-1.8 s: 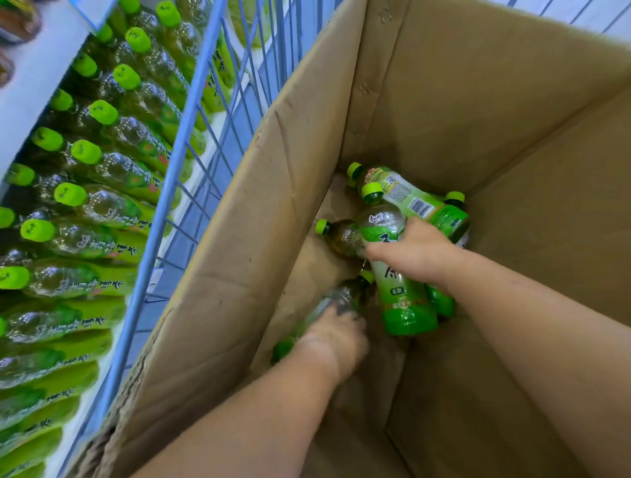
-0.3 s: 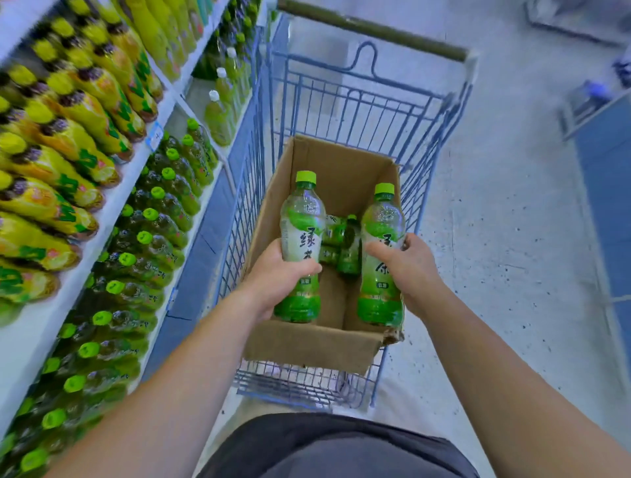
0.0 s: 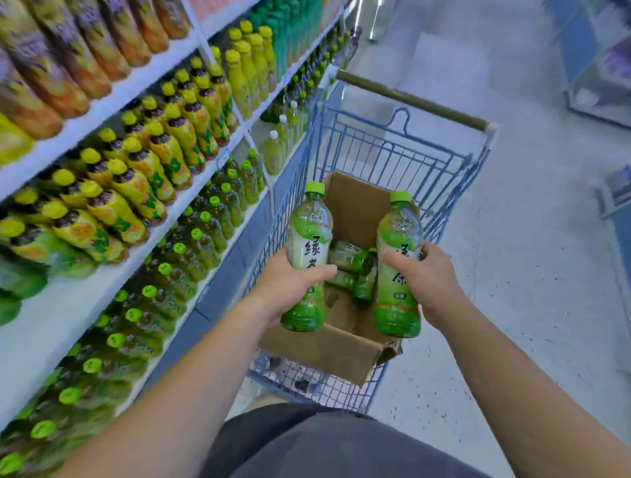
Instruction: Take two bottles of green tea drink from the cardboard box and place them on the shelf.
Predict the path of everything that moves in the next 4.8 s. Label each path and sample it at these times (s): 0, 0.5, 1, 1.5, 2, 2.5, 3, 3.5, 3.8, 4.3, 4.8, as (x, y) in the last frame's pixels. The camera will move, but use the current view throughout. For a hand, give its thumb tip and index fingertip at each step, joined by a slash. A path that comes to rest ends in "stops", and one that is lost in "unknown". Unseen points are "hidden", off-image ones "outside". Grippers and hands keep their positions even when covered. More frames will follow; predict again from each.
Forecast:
green tea bottle: (308, 258) (218, 423) outside outside outside outside outside outside outside outside outside
green tea bottle: (398, 266) (358, 360) outside outside outside outside outside outside outside outside outside
left hand: (334, 271)/(321, 259) (261, 390)/(230, 375) outside outside outside outside outside outside outside outside outside
right hand: (380, 255)/(393, 247) (312, 319)/(320, 291) outside/(50, 372) outside outside outside outside outside outside outside outside

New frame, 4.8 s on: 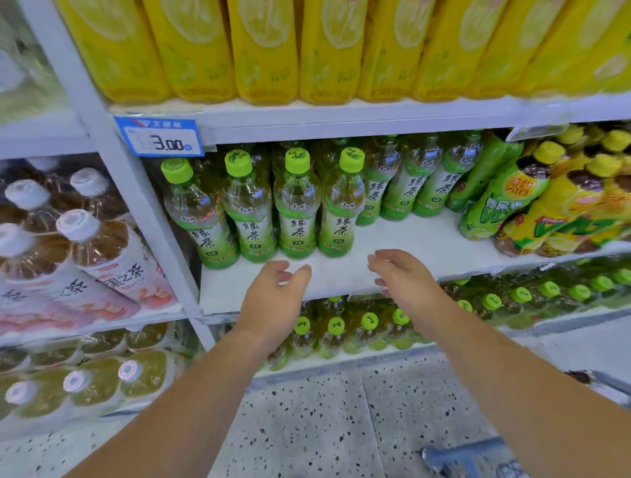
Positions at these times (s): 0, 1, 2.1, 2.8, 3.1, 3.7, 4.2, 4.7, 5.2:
left hand: (301, 263)/(288, 259) outside outside outside outside outside outside outside unknown
right hand: (371, 255)/(373, 254) outside outside outside outside outside outside unknown

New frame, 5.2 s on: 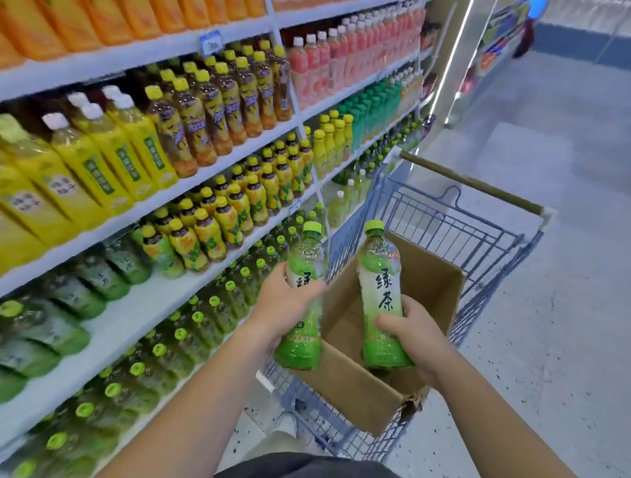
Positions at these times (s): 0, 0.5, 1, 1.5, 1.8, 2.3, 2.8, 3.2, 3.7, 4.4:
green tea bottle: (303, 298) (122, 418) outside (52, 341) (72, 314) (80, 313) (84, 307) (72, 299) (73, 297) (92, 306)
green tea bottle: (382, 296) (232, 353) (75, 348) (114, 296) (118, 280) (124, 288) (123, 286) (110, 280) (109, 275) (115, 282)
left hand: (322, 288)/(311, 276) (148, 389)/(115, 367) outside (68, 332)/(35, 326) (87, 313)/(68, 312) (99, 313)/(71, 315) (110, 330)/(98, 337) (98, 326)/(98, 339) (98, 321)/(95, 335) (94, 337)/(89, 338)
right hand: (368, 322)/(369, 305) (212, 384)/(226, 353) (39, 378)/(66, 354) (104, 320)/(112, 303) (112, 311)/(115, 294) (123, 319)/(121, 300) (132, 320)/(131, 304) (122, 314)/(121, 300) (120, 311)/(119, 296) (136, 310)/(141, 299)

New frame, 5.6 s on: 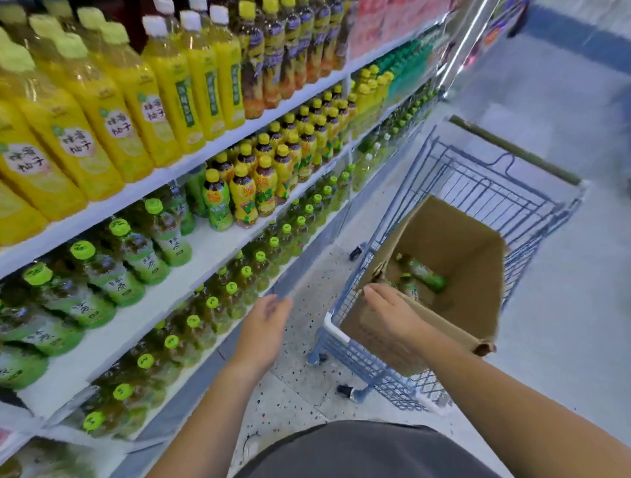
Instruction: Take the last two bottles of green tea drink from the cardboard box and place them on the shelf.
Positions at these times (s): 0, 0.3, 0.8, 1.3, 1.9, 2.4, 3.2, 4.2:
green tea bottle: (408, 289) (408, 289) (408, 289) (408, 289) (414, 301) (396, 301) (392, 290) (453, 267)
green tea bottle: (422, 272) (422, 272) (422, 272) (422, 272) (422, 269) (419, 276) (429, 286) (531, 279)
left hand: (292, 292)/(285, 288) (382, 264)/(368, 266) (459, 252)/(439, 258) (428, 274)/(415, 284) (423, 297)/(405, 297) (408, 300)/(388, 296) (408, 283)/(384, 283) (472, 277)/(447, 261)
right hand: (370, 284)/(368, 283) (447, 270)/(438, 270) (481, 253)/(474, 257) (450, 259)/(453, 263) (429, 272)/(434, 270) (414, 284)/(421, 278) (420, 289)/(421, 291) (515, 291)/(509, 288)

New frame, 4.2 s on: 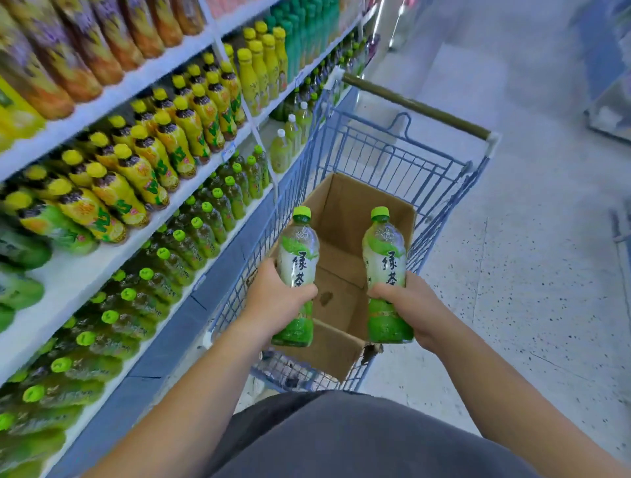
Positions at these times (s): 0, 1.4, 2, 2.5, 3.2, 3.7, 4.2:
green tea bottle: (297, 278) outside outside outside outside outside outside
green tea bottle: (386, 278) outside (37, 288) (17, 251) (9, 253) hidden hidden
left hand: (312, 290)/(290, 271) outside outside outside (2, 361)/outside outside outside
right hand: (366, 296)/(371, 288) outside (15, 303)/(32, 285) (7, 270)/(19, 254) (18, 274)/(48, 275) outside outside

